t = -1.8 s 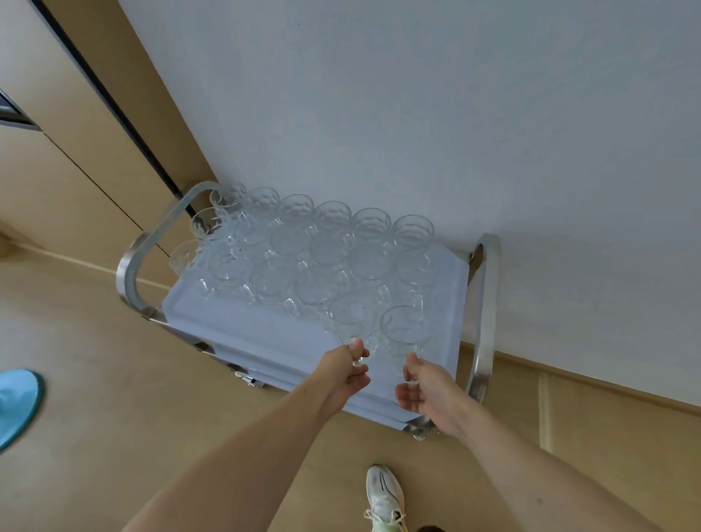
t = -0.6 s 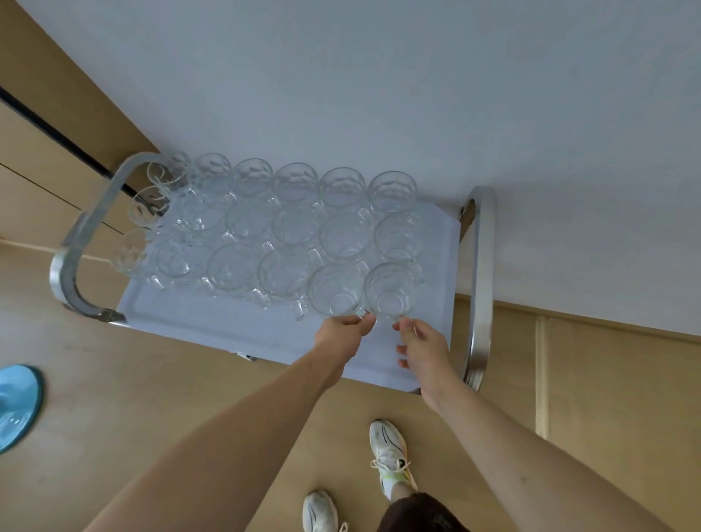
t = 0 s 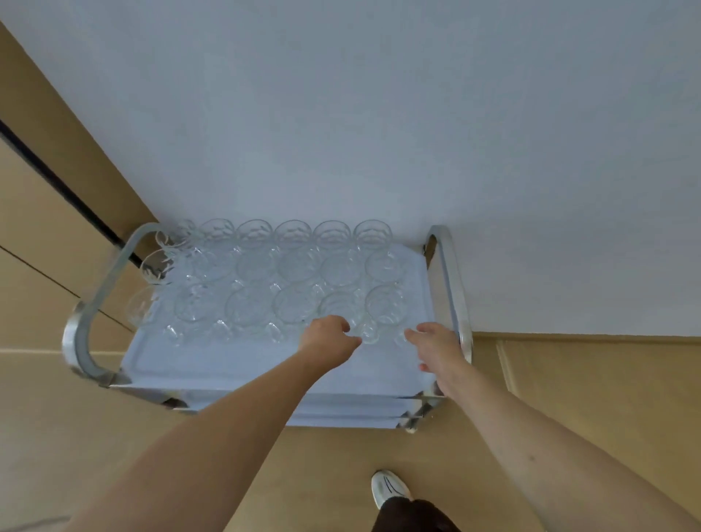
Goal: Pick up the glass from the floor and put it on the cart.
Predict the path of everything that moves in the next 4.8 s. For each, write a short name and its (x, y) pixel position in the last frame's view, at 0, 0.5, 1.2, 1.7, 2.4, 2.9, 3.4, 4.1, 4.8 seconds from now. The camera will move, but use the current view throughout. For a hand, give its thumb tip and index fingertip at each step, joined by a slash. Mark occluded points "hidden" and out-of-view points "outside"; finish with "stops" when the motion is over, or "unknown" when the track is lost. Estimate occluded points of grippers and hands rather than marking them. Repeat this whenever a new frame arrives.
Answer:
left hand: (358, 338)/(346, 327) (405, 300)/(401, 268) outside unknown
right hand: (406, 327)/(417, 324) (469, 350)/(498, 316) outside unknown

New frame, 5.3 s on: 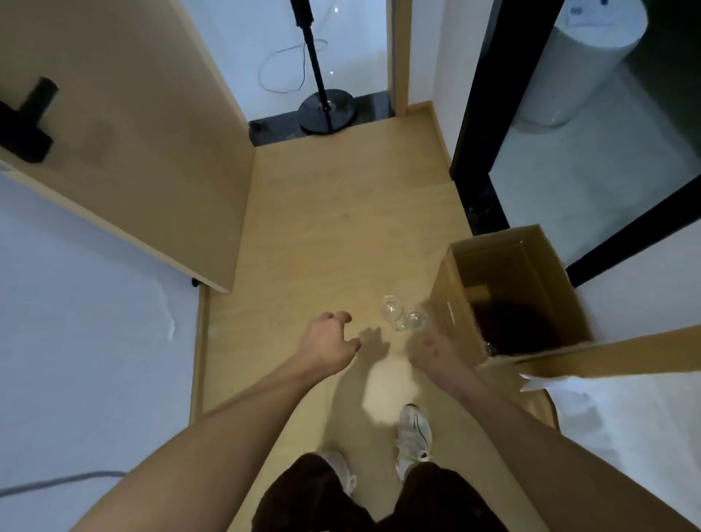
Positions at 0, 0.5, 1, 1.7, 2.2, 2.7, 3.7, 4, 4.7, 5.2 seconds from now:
clear dimpled glass mug: (392, 308) (392, 308) (392, 308) (392, 308) (373, 296) (335, 126) outside outside hidden hidden
clear dimpled glass mug: (416, 319) (416, 319) (416, 319) (416, 319) (409, 310) (389, 138) outside outside hidden hidden
left hand: (360, 336)/(345, 317) (377, 305)/(370, 297) (378, 306)/(374, 306) (399, 322)/(398, 323) (379, 296)/(375, 299) (328, 111)/(324, 117) outside outside unknown
right hand: (407, 359)/(422, 345) (404, 321)/(418, 323) (391, 324)/(399, 329) (401, 323)/(398, 324) (400, 310)/(400, 316) (380, 126)/(373, 145) outside outside unknown

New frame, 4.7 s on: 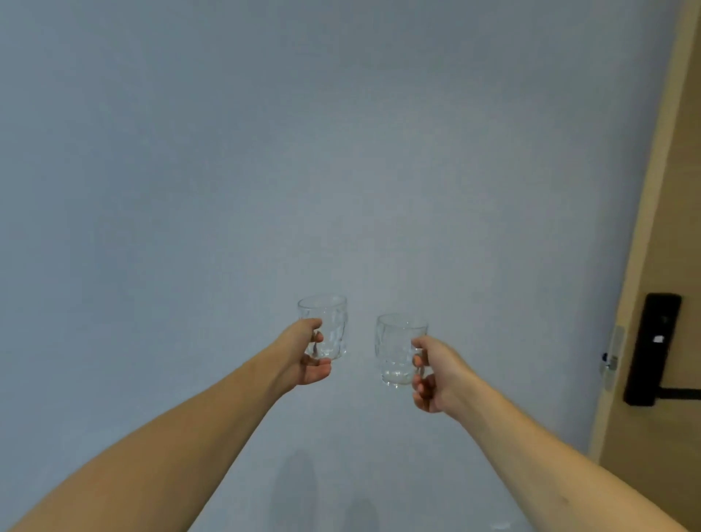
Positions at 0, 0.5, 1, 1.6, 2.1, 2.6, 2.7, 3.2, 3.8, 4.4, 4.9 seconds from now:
clear dimpled glass mug: (324, 326) (29, 365) outside outside hidden hidden hidden hidden hidden outside outside
clear dimpled glass mug: (400, 349) (132, 364) outside outside outside outside outside outside outside outside outside
left hand: (322, 326)/(322, 343) (35, 371)/(33, 391) outside outside unknown
right hand: (411, 348)/(420, 364) (158, 358)/(167, 371) outside outside outside outside outside outside outside outside outside

